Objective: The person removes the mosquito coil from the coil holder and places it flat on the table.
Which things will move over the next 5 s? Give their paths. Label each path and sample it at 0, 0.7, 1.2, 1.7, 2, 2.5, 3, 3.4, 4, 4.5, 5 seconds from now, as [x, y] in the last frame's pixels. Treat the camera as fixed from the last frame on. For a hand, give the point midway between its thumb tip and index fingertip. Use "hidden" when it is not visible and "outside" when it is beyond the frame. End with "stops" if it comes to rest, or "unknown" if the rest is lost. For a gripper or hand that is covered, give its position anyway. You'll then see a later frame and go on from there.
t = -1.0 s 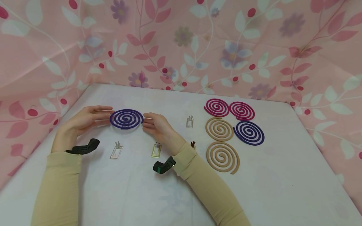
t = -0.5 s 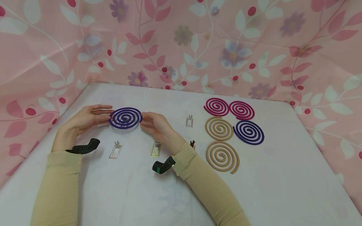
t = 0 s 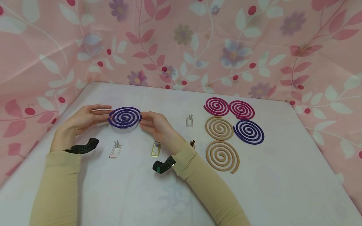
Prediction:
purple spiral mosquito coil: [125, 117] [125, 115] [126, 114] [128, 113] [129, 113] [131, 112] [135, 108] [145, 108] [172, 114] [196, 123] [220, 132]
left hand: [109, 112] [108, 109] [109, 107] [110, 106] [111, 106] [114, 106] [118, 102] [128, 100] [155, 105] [179, 116] [203, 126]
right hand: [141, 113] [142, 111] [141, 111] [141, 112] [142, 112] [144, 111] [149, 106] [160, 107] [188, 113] [213, 119] [237, 127]

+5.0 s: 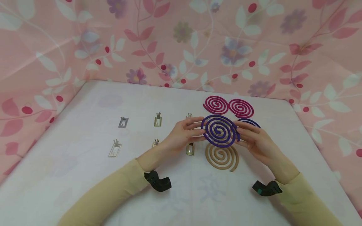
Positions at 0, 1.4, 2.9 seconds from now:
purple spiral mosquito coil: [220, 131] [253, 148] [256, 156]
left hand: [203, 125] [239, 140] [243, 146]
right hand: [236, 126] [263, 139] [268, 145]

